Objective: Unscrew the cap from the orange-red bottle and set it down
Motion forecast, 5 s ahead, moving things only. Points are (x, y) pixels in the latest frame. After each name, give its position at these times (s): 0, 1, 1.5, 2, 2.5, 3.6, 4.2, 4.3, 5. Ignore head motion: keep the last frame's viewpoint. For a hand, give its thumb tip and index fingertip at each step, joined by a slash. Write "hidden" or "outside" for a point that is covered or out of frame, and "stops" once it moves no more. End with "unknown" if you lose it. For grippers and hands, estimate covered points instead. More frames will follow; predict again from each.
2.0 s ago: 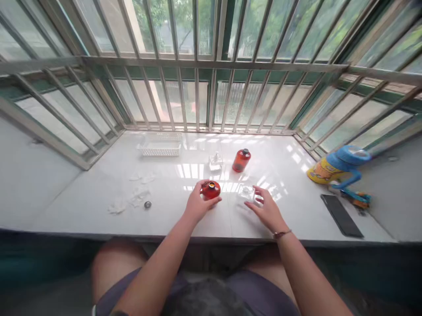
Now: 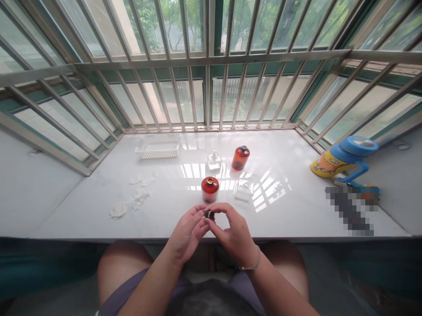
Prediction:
small black cap: (209, 214) (213, 184) stops
white pump dispenser top: (136, 202) (136, 202) (136, 202) (136, 202) (136, 202) hidden (227, 209) (241, 201) (249, 183)
left hand: (203, 211)/(205, 208) (218, 198)/(217, 181) (222, 196)/(216, 180) (222, 196)/(216, 180) (221, 200)/(212, 179) (156, 193)/(154, 189) (220, 216)/(220, 205) (219, 215)/(216, 202) (211, 221)/(215, 221)
right hand: (211, 218)/(212, 210) (212, 191)/(222, 179) (216, 195)/(226, 188) (217, 198)/(224, 187) (219, 202)/(224, 195) (227, 224)/(226, 221) (226, 212)/(241, 197) (240, 204)/(257, 193) (246, 186)/(257, 172)

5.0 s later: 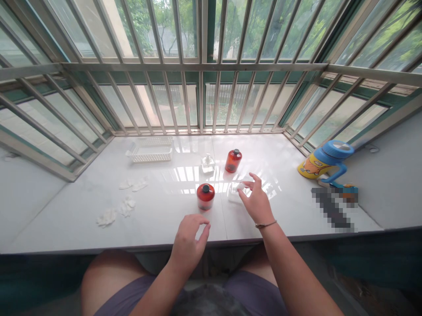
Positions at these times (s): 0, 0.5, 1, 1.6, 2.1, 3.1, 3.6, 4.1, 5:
orange-red bottle: (205, 197) (205, 197) (205, 197) (205, 197) (205, 197) (206, 194) (235, 176) (232, 178) (232, 178)
orange-red bottle: (233, 162) (233, 162) (233, 162) (233, 162) (233, 162) (233, 162) (233, 162) (233, 162) (204, 172)
small black cap: (206, 189) (206, 189) (206, 189) (206, 189) (206, 189) (207, 187) (237, 168) stops
small black cap: (236, 152) (236, 152) (236, 152) (236, 152) (236, 152) (236, 152) (236, 152) (236, 152) (203, 162)
clear square bottle: (235, 193) (222, 225) (222, 224) (220, 225) (218, 225) (256, 206) (259, 183) (257, 177) (257, 177)
clear square bottle: (208, 165) (208, 165) (208, 165) (208, 165) (208, 165) (208, 165) (208, 165) (208, 163) (155, 189)
white pump dispenser top: (241, 186) (227, 219) (223, 218) (222, 220) (222, 220) (260, 200) (264, 176) (260, 172) (260, 172)
white pump dispenser top: (208, 158) (208, 158) (208, 158) (208, 158) (208, 158) (208, 158) (208, 158) (208, 157) (151, 182)
left hand: (206, 225)/(209, 225) (224, 237)/(220, 211) (224, 233)/(219, 210) (225, 234)/(217, 207) (223, 234)/(218, 209) (210, 204)/(201, 194) (227, 184)/(223, 173) (211, 168)/(204, 156) (162, 190)/(143, 175)
right hand: (239, 188)/(249, 174) (229, 223)/(231, 202) (231, 235)/(241, 210) (232, 233)/(235, 214) (225, 225)/(231, 210) (259, 201)/(268, 200) (262, 176)/(268, 176) (264, 167)/(268, 163) (203, 172)/(201, 160)

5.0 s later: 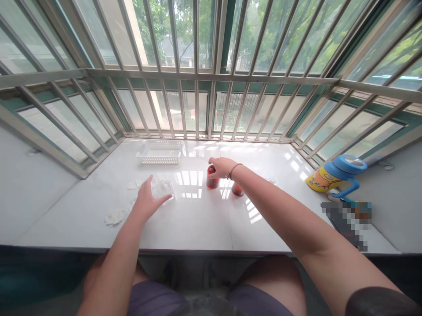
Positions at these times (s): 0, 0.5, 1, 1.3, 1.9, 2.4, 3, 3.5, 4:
orange-red bottle: (237, 189) (239, 183) (225, 171) (206, 170) stops
orange-red bottle: (212, 177) (201, 197) (212, 211) (213, 211) (214, 209) (217, 209) (219, 207) (216, 210) (217, 214)
small black cap: (246, 175) (246, 175) (227, 163) (207, 160) stops
small black cap: (212, 168) (202, 190) (214, 206) (214, 206) (214, 205) (216, 206) (217, 205) (216, 205) (214, 207)
clear square bottle: (267, 187) (267, 187) (267, 187) (267, 187) (244, 179) (231, 175) stops
white pump dispenser top: (270, 182) (270, 182) (270, 182) (270, 182) (247, 172) (233, 168) stops
left hand: (170, 193)/(153, 176) (207, 209)/(193, 183) (220, 220)/(211, 200) (221, 221)/(211, 200) (224, 220)/(210, 192) (222, 211)/(223, 204) (221, 208)/(219, 207) (223, 211)/(217, 205) (218, 207)/(219, 208)
right hand: (211, 178)/(210, 165) (234, 189)/(235, 175) (220, 180)/(219, 164) (220, 187)/(218, 172) (239, 186)/(240, 179) (229, 200)/(226, 194) (210, 204)/(212, 195) (214, 207)/(210, 196) (214, 209)/(211, 197)

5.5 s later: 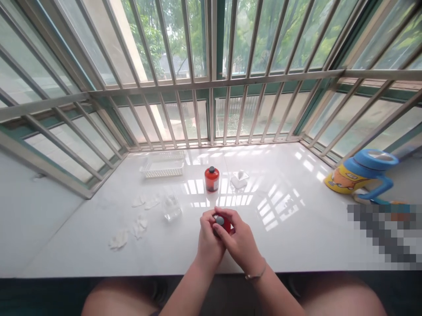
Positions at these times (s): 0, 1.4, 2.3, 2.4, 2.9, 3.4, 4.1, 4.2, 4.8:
orange-red bottle: (223, 225) (222, 224) (222, 226) (221, 226) (219, 228) (219, 228) (230, 224) (240, 224) (250, 222)
small black cap: (220, 220) (220, 221) (252, 220) (255, 220) (285, 226) stops
clear square bottle: (172, 210) (172, 210) (172, 210) (172, 210) (172, 209) (181, 221) (195, 230) stops
white pump dispenser top: (168, 203) (168, 203) (168, 203) (168, 203) (167, 201) (178, 214) (192, 224) stops
left hand: (226, 226)/(216, 220) (232, 232)/(215, 207) (236, 235)/(218, 209) (238, 244)/(215, 207) (170, 203)/(158, 195) (181, 216)/(180, 206) (196, 226)/(196, 215) (197, 226)/(197, 215) (200, 225)/(199, 215)
right hand: (217, 226)/(217, 212) (219, 225)/(216, 214) (245, 214)/(242, 211) (250, 220)/(252, 219) (276, 226)/(281, 224) (274, 231)/(276, 224) (221, 234)/(231, 212) (229, 231)/(241, 213) (238, 228)/(254, 213)

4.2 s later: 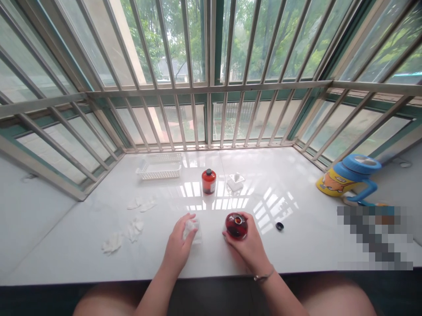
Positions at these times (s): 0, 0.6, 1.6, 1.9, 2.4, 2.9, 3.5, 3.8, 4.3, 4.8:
orange-red bottle: (236, 226) (246, 224) stops
white pump dispenser top: (191, 226) (192, 226) (193, 225) (193, 226) (193, 226) (186, 220) (181, 221) (180, 222) (147, 224) (134, 228)
left hand: (194, 227)/(194, 217) (197, 227)/(196, 216) (205, 233)/(193, 223) (204, 232)/(193, 224) (205, 234)/(196, 217) (191, 224)/(190, 218) (186, 224)/(186, 217) (186, 225)/(185, 220) (151, 225)/(149, 220) (137, 228)/(135, 224)
right hand: (226, 232)/(237, 215) (235, 229)/(250, 214) stops

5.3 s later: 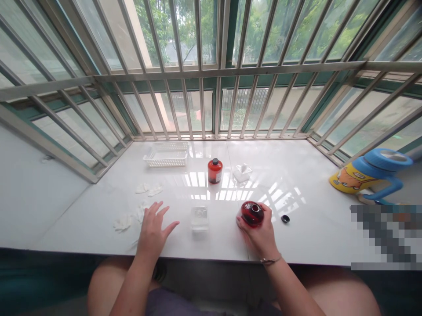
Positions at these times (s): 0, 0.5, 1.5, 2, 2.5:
left hand: (176, 221)/(170, 209) (167, 227)/(165, 217) (141, 212)/(142, 202) (203, 232)/(196, 203) (205, 226)/(196, 205)
right hand: (239, 219)/(255, 206) (239, 219)/(256, 206) (239, 219)/(256, 206) (238, 218)/(256, 206) (244, 229)/(265, 205)

